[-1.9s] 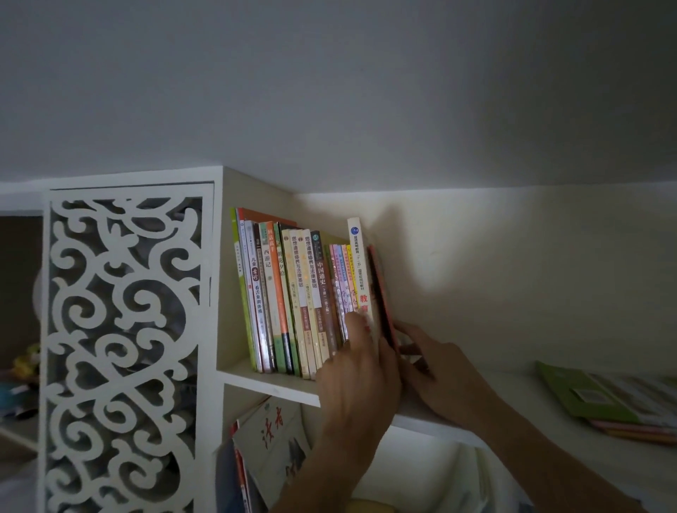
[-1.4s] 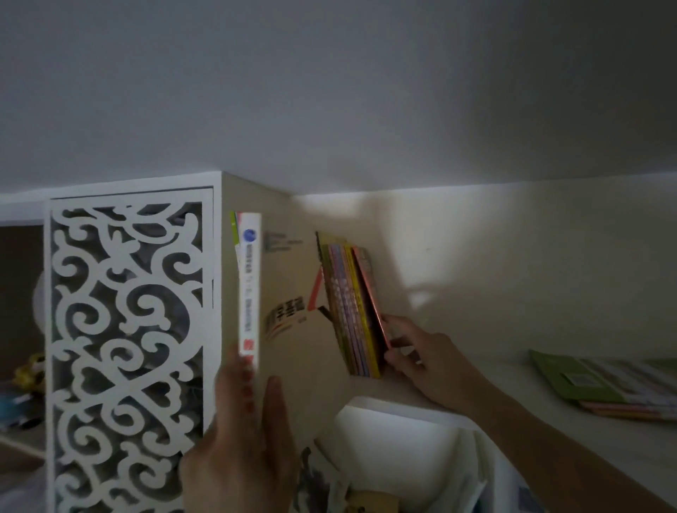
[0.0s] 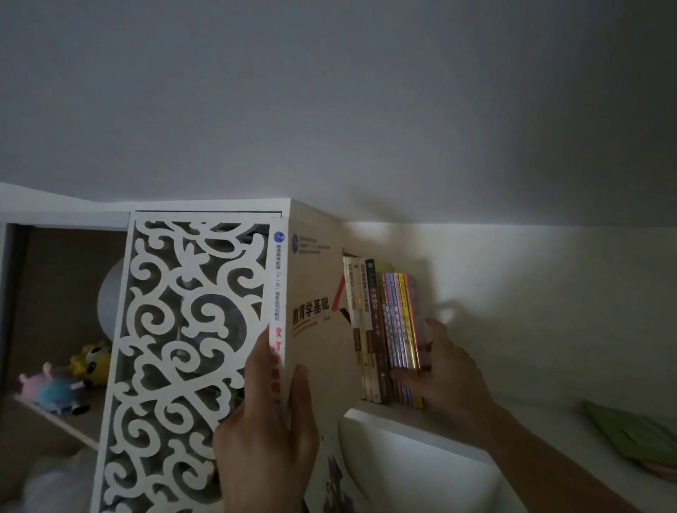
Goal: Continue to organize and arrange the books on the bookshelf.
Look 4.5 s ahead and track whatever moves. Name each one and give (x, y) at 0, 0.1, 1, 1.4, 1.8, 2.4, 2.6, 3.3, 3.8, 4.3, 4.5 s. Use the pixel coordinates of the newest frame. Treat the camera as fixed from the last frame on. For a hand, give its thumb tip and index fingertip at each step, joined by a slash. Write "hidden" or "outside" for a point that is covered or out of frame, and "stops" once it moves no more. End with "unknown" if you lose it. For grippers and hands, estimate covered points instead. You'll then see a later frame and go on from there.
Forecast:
white and beige textbook: (307, 333) (317, 330) (392, 320) (388, 309) (388, 321) (390, 304) (416, 309) (254, 315) (260, 330) (340, 303) (362, 303)
thin red book: (419, 328) (419, 320) (496, 320) (475, 317) (448, 319) (458, 318) (463, 314) (419, 313) (429, 314) (475, 314) (523, 313)
set of pastel-spined books: (402, 333) (404, 325) (469, 328) (447, 321) (423, 320) (426, 316) (440, 309) (394, 316) (403, 319) (450, 314) (495, 316)
group of cream and brown books: (367, 328) (367, 328) (367, 328) (367, 328) (367, 328) (367, 328) (367, 328) (358, 322) (368, 320) (411, 313) (448, 315)
left hand: (316, 380)/(293, 342) (324, 372)/(298, 329) (397, 354)/(374, 328) (416, 356)/(382, 314) (411, 398)/(384, 315) (400, 327)/(389, 315) (423, 323)/(414, 329) (262, 346)/(246, 339) (264, 364)/(250, 359) (339, 324)/(326, 322) (361, 325)/(350, 316)
right hand: (389, 373)/(417, 317) (386, 369)/(417, 314) (450, 364)/(492, 347) (425, 353)/(463, 340) (407, 349)/(438, 332) (410, 348)/(444, 341) (420, 352)/(445, 347) (337, 374)/(421, 318) (354, 374)/(423, 318) (389, 360)/(457, 326) (423, 360)/(498, 331)

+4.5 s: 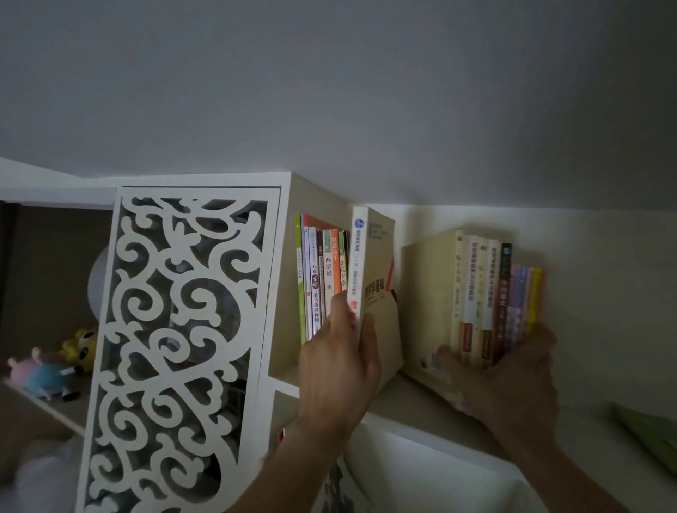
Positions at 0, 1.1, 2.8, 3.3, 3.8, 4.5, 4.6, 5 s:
white and beige textbook: (371, 291) (353, 293) (355, 310) stops
thin red book: (543, 307) (443, 317) (385, 306) (385, 306) hidden hidden hidden hidden
set of pastel-spined books: (525, 309) (424, 315) (422, 292) stops
group of cream and brown books: (471, 307) (383, 313) (376, 317) stops
bunch of green and orange storybooks: (651, 434) (651, 434) hidden hidden hidden (449, 331) stops
white book with red deer: hidden hidden hidden hidden hidden outside outside (614, 338)
left hand: (370, 316)/(357, 305) (376, 344)/(349, 296) unknown
right hand: (437, 357)/(524, 327) (381, 348)/(427, 332) unknown

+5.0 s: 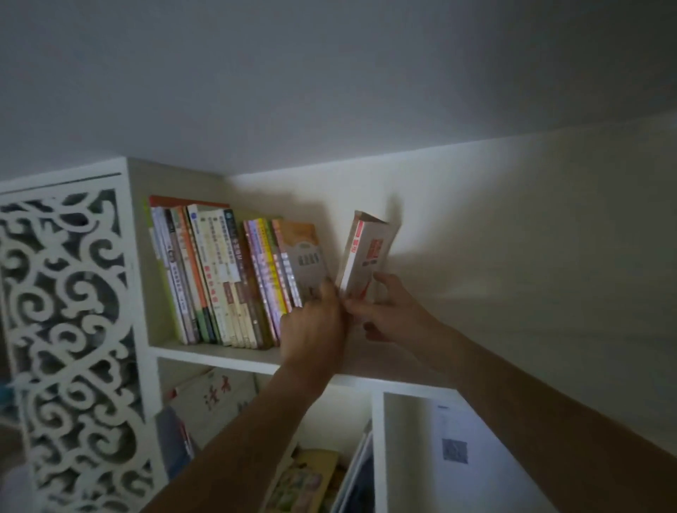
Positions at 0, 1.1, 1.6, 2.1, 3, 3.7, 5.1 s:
white book with red deer: (365, 259) (300, 284) (304, 285) (308, 287) (303, 282) (348, 294) (348, 294)
left hand: (349, 296)/(333, 290) (287, 297)/(283, 256) (295, 303)/(286, 254) (274, 291)/(276, 255) (292, 316)/(290, 264) (618, 366)/(598, 296) outside
right hand: (343, 302)/(357, 284) (289, 301)/(311, 278) (297, 305)/(311, 287) (309, 318)/(313, 288) (296, 340)/(308, 290) (612, 341)/(628, 280) outside

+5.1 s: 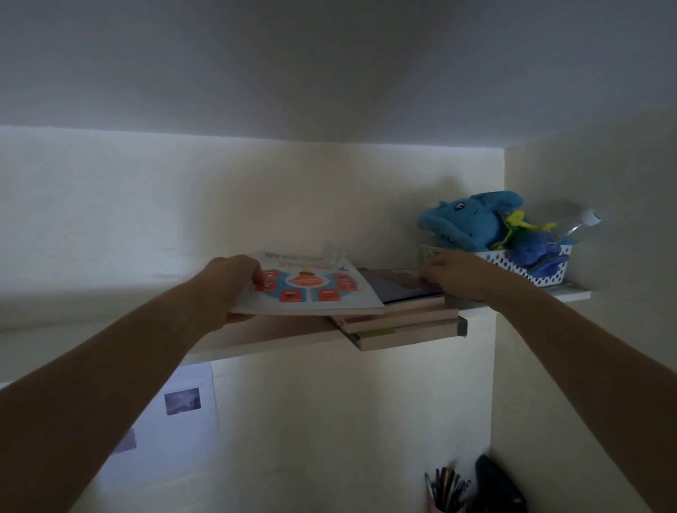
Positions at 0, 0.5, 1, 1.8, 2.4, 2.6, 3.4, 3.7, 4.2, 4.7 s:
white workbook with orange diagram: (307, 283) (278, 302) (250, 321) (195, 352) (189, 355) (189, 355) (178, 380) (190, 380) (70, 242) (84, 250)
blue animal encyclopedia booklets: (389, 289) (368, 317) (363, 289) (363, 253) (239, 238) (167, 208) (205, 337) (192, 346) (74, 260) (83, 259)
dark brown magazine: (397, 277) (371, 287) (363, 278) (313, 230) (205, 224) (98, 224) (362, 286) stops
right hand: (421, 272)/(424, 285) (371, 357)/(368, 299) (397, 294)/(418, 299) (402, 223)/(396, 215) (261, 191)/(273, 138) (233, 206)/(292, 188) (251, 330)/(246, 336) (221, 348)/(223, 347) (119, 281)/(136, 254) (118, 282)/(130, 260)

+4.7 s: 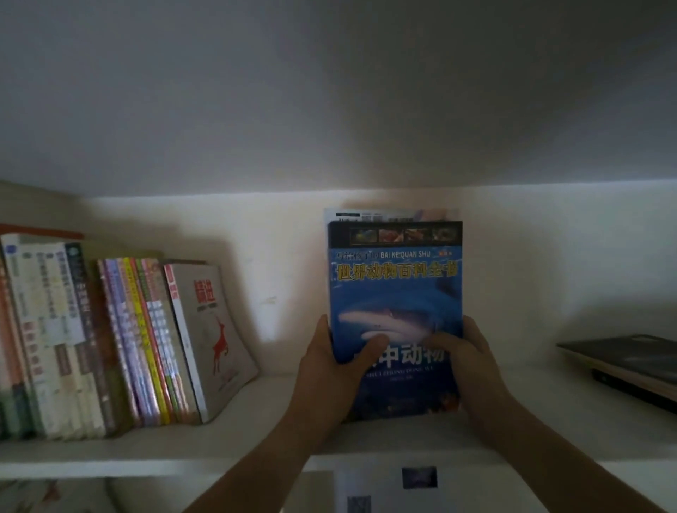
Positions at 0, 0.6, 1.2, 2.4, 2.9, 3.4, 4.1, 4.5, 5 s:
white workbook with orange diagram: (391, 307) (221, 296) (217, 299) (208, 297) (196, 298) outside outside outside outside
blue animal encyclopedia booklets: (397, 317) (254, 304) (233, 302) (222, 300) (210, 303) (66, 347) outside outside outside
group of white, orange and green books: (7, 354) (7, 354) (7, 354) (7, 354) (7, 354) (7, 354) (19, 355) (35, 340) (34, 334)
left hand: (382, 337)/(362, 313) (249, 338)/(225, 334) (249, 381)/(242, 347) (215, 362)/(220, 325) (215, 360)/(202, 324) (46, 423)/(35, 372) outside outside outside
right hand: (421, 343)/(427, 319) (251, 331)/(261, 314) (218, 362)/(240, 315) (200, 365)/(233, 322) (192, 378)/(230, 325) (176, 367)/(226, 329) outside outside outside

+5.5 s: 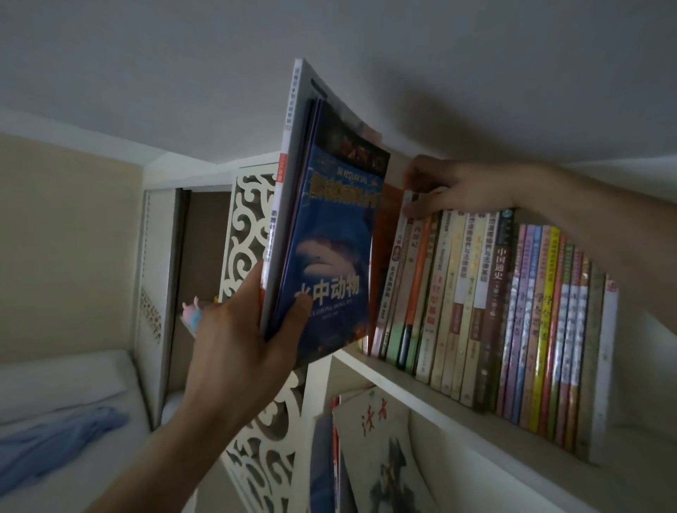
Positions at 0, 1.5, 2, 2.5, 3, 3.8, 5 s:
white workbook with orange diagram: (277, 212) (229, 220) (315, 249) (371, 246) (369, 213) (363, 246) hidden
blue animal encyclopedia booklets: (330, 238) (306, 216) (359, 244) (384, 251) (380, 216) (371, 250) hidden
group of white, orange and green books: (407, 283) (410, 280) (409, 281) (409, 277) (403, 251) (393, 270) hidden
left hand: (305, 290)/(297, 285) (312, 302)/(300, 282) (358, 314)/(356, 301) (396, 277)/(367, 236) (408, 259)/(376, 219) (415, 331)/(360, 269) unknown
right hand: (402, 212)/(403, 191) (413, 230)/(408, 213) (409, 231)/(403, 209) (398, 209)/(395, 154) (396, 190)/(388, 196) (499, 337)/(618, 306) unknown

